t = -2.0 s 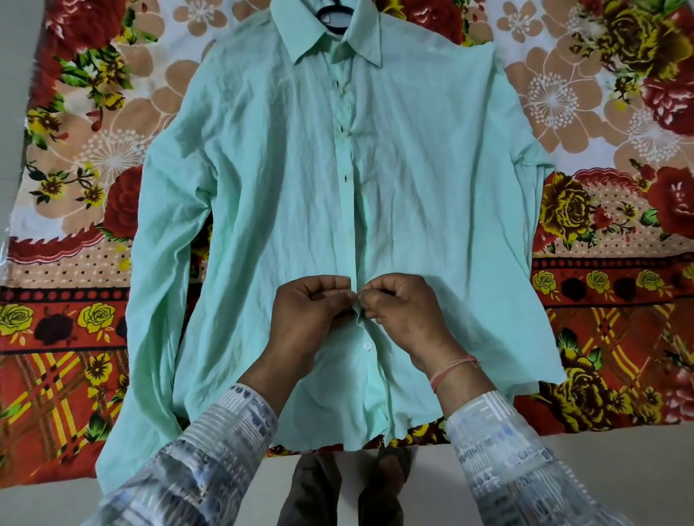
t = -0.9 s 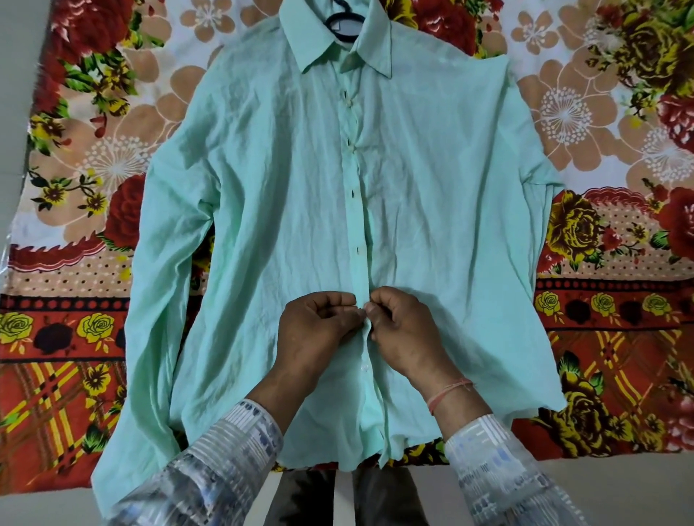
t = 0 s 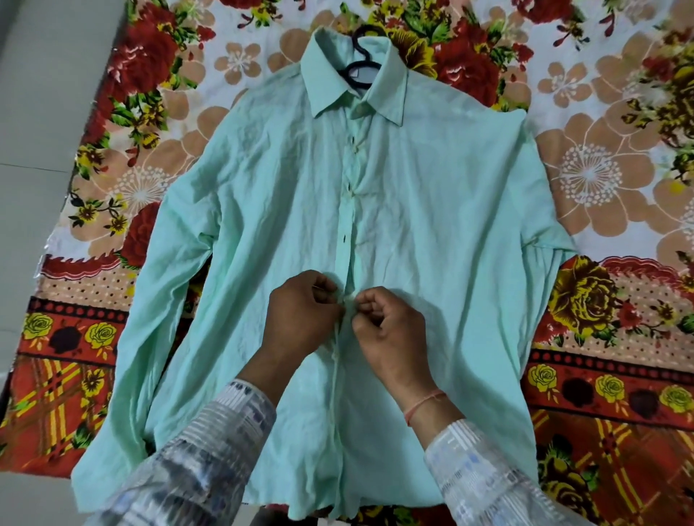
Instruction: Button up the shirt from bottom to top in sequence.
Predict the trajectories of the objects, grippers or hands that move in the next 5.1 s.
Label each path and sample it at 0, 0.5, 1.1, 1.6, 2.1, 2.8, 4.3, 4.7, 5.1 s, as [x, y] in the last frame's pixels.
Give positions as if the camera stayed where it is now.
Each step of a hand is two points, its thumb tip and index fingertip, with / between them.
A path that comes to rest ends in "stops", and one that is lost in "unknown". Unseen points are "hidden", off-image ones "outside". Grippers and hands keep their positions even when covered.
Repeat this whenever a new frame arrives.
left hand: [338, 309]/[333, 292] [326, 305]/[327, 296] [321, 295]/[329, 291] [335, 304]/[330, 291] [321, 271]/[316, 269] [332, 252]/[331, 236] [339, 246]/[332, 235] [338, 244]/[335, 236] [332, 218]/[328, 211]
right hand: [358, 315]/[356, 307] [343, 298]/[353, 304] [341, 294]/[338, 291] [342, 294]/[345, 307] [355, 281]/[341, 275] [351, 247]/[354, 235] [353, 241]/[342, 242] [357, 235]/[355, 250] [365, 217]/[348, 208]

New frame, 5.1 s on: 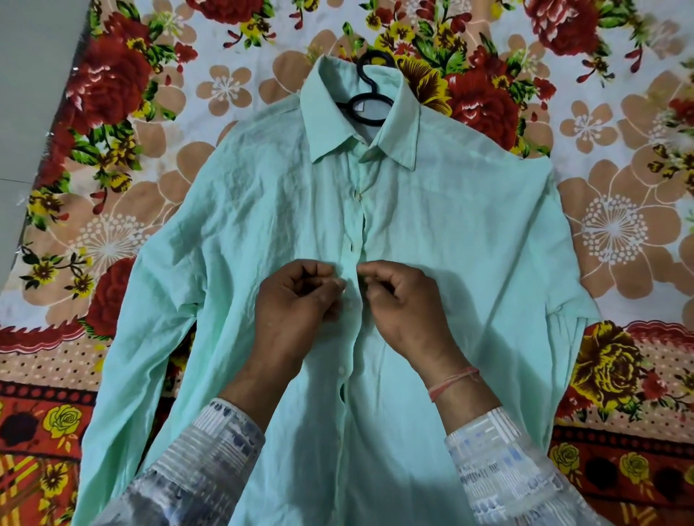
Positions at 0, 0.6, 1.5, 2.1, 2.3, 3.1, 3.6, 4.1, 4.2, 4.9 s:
mint green long-sleeved shirt: [343, 369] [345, 364] [346, 364] [345, 362] [345, 362] [346, 314] stops
left hand: [336, 284]/[332, 276] [338, 253]/[337, 235] [345, 249]/[341, 239] [339, 249]/[339, 242] [341, 248]/[341, 241] [342, 195]/[347, 181] [342, 189]/[344, 179] [334, 192]/[337, 179] [334, 193]/[336, 179] [348, 201]/[343, 186]
right hand: [374, 282]/[355, 270] [360, 252]/[359, 249] [359, 243]/[352, 244] [363, 241]/[360, 252] [364, 240]/[357, 238] [364, 191]/[360, 196] [368, 183]/[365, 183] [353, 185]/[348, 181] [355, 188]/[349, 181] [358, 191]/[356, 184]

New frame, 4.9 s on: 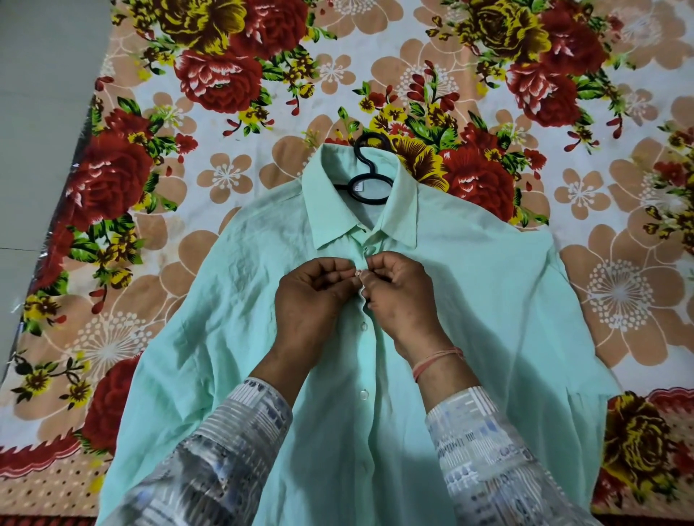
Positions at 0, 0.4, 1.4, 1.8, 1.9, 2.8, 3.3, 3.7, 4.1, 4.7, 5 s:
mint green long-sleeved shirt: [363, 410] [364, 409] [364, 384] stops
left hand: [355, 285]/[349, 271] [351, 276]/[351, 270] [350, 232]/[359, 205] [355, 233]/[366, 208] [355, 228]/[363, 206] [367, 227]/[357, 226] [344, 235]/[344, 227] [351, 237]/[349, 233] [347, 237]/[347, 231] [354, 232]/[353, 233] [350, 231]/[356, 231]
right hand: [364, 273]/[362, 268] [366, 275]/[370, 262] [368, 225]/[365, 226] [389, 222]/[387, 223] [383, 223]/[380, 223] [376, 235]/[368, 231] [368, 235]/[366, 233] [372, 231]/[368, 231] [369, 235]/[363, 233] [364, 232]/[373, 225] [370, 235]/[358, 228]

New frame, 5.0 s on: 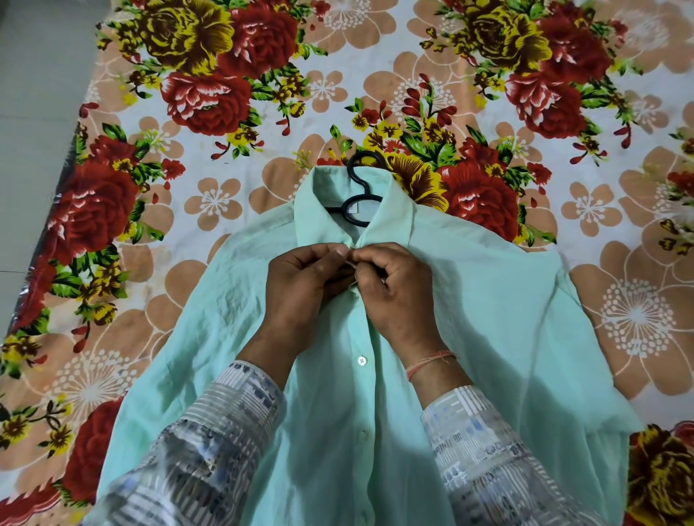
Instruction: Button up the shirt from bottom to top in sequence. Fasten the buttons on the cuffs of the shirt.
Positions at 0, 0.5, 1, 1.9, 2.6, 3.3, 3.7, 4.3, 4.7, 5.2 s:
mint green long-sleeved shirt: [362, 429] [362, 427] [363, 429] [362, 430] [364, 430] [364, 424] [364, 423] [362, 423] [352, 459] [352, 459]
left hand: [344, 258]/[350, 258] [345, 261]/[344, 255] [342, 266]/[341, 253] [356, 270]/[345, 253] [353, 263]/[334, 229] [351, 256]/[301, 216] [341, 255]/[292, 214] [338, 266]/[298, 216] [382, 340]/[360, 286] [553, 469]/[555, 425]
right hand: [365, 262]/[352, 255] [353, 250]/[385, 241] [352, 253]/[387, 242] [350, 254]/[372, 247] [370, 253]/[383, 243] [387, 235]/[395, 233] [407, 235]/[409, 224] [389, 287]/[393, 268] [415, 316]/[420, 299] [607, 446]/[605, 429]

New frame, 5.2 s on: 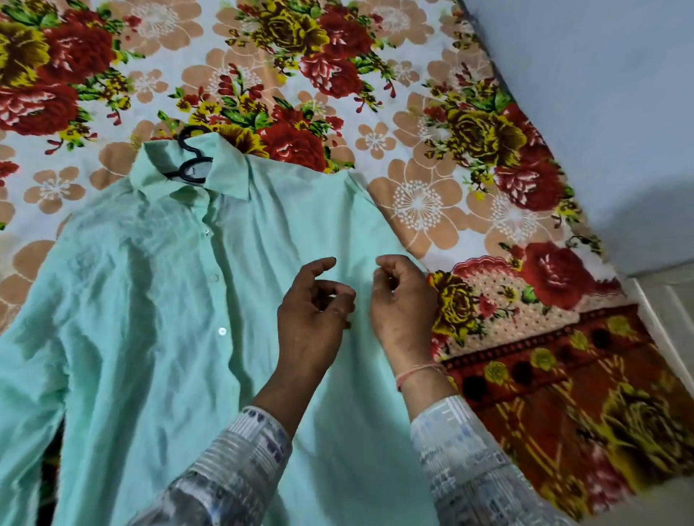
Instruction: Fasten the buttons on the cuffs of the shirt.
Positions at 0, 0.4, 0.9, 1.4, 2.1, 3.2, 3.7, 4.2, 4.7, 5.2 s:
mint green long-sleeved shirt: [222, 363] [237, 371] [255, 376] [260, 370] [295, 355] [373, 395] [369, 426] [362, 434] stops
left hand: [351, 299]/[342, 267] [415, 337]/[384, 314] [444, 348]/[422, 329] [497, 365]/[487, 364] [521, 375]/[509, 359] [545, 424]/[521, 387] [565, 407]/[579, 389] [553, 405]/[560, 391] [562, 409]/[558, 390] [549, 416]/[562, 408]
right hand: [388, 279]/[385, 268] [418, 345]/[425, 351] [479, 351]/[482, 344] [522, 349]/[516, 326] [543, 373]/[543, 358] [649, 398]/[630, 383] [601, 408]/[597, 394] [593, 414]/[586, 401] [585, 411]/[574, 399] [573, 429]/[576, 426]

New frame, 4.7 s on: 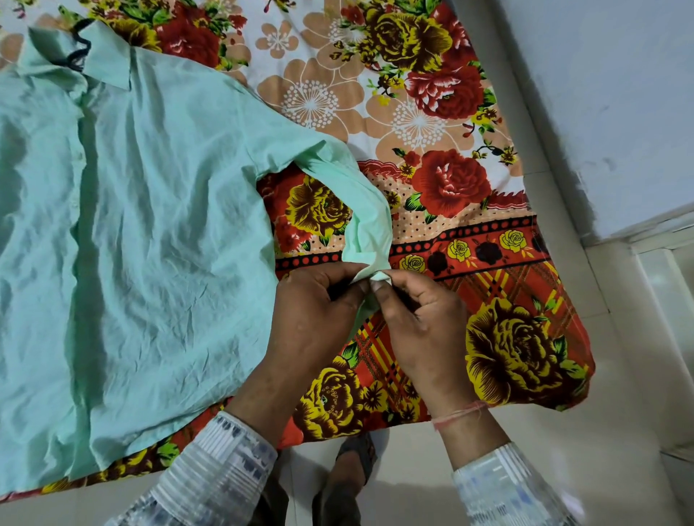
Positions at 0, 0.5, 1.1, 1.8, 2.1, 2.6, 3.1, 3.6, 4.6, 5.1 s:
mint green long-sleeved shirt: [114, 262] [119, 263] [123, 263] [125, 263] [127, 262] [121, 265] [119, 269] [89, 272] [101, 269] [142, 257]
left hand: [361, 280]/[365, 263] [357, 292]/[369, 283] [354, 289]/[366, 276] [357, 300]/[358, 290] [344, 287]/[363, 276] [332, 301]/[347, 286] [333, 364]/[356, 345] [306, 330]/[318, 318] [358, 344]/[365, 320] [355, 349]/[369, 306]
right hand: [383, 282]/[379, 272] [381, 308]/[378, 300] [380, 296]/[372, 283] [368, 301]/[374, 290] [370, 295]/[368, 271] [391, 306]/[384, 273] [374, 362]/[369, 305] [403, 311]/[402, 291] [377, 343]/[363, 334] [383, 334]/[375, 328]

